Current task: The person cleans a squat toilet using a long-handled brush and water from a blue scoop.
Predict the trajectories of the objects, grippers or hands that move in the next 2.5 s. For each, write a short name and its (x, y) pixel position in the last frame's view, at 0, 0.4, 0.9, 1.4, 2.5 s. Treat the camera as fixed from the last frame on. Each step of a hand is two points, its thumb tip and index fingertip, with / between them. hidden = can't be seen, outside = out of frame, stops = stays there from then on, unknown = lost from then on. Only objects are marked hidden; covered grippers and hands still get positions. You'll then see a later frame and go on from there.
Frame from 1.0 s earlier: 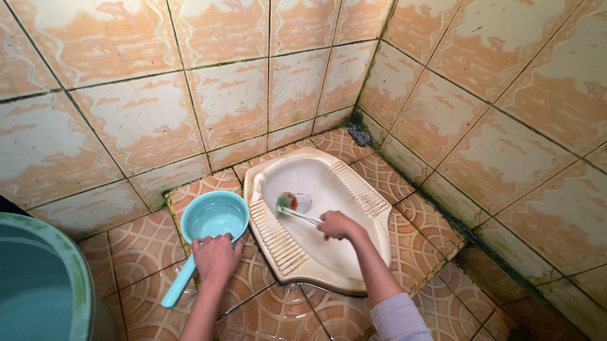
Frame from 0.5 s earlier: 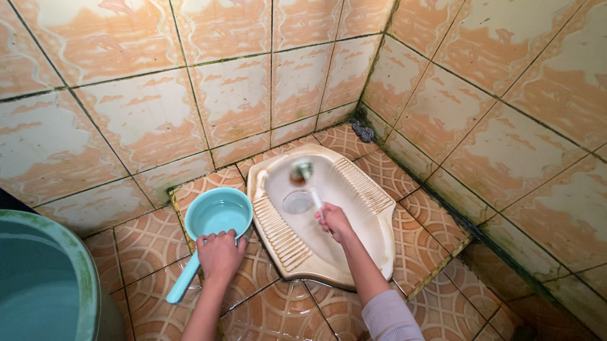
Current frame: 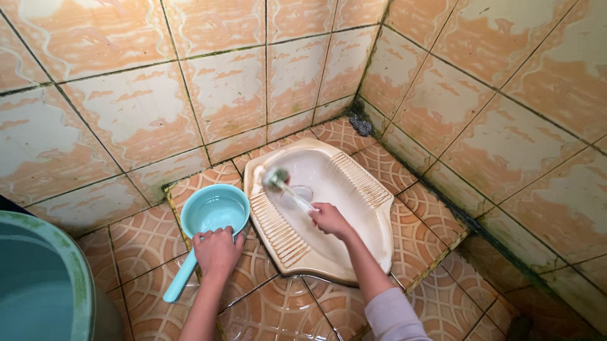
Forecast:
white toilet brush with green bristles: (289, 192) (301, 185) (299, 182) (296, 201) (290, 196)
right hand: (315, 214)/(313, 220) (316, 206)/(310, 205) (312, 207)/(309, 205) (322, 215)/(319, 217) (310, 214)/(311, 214)

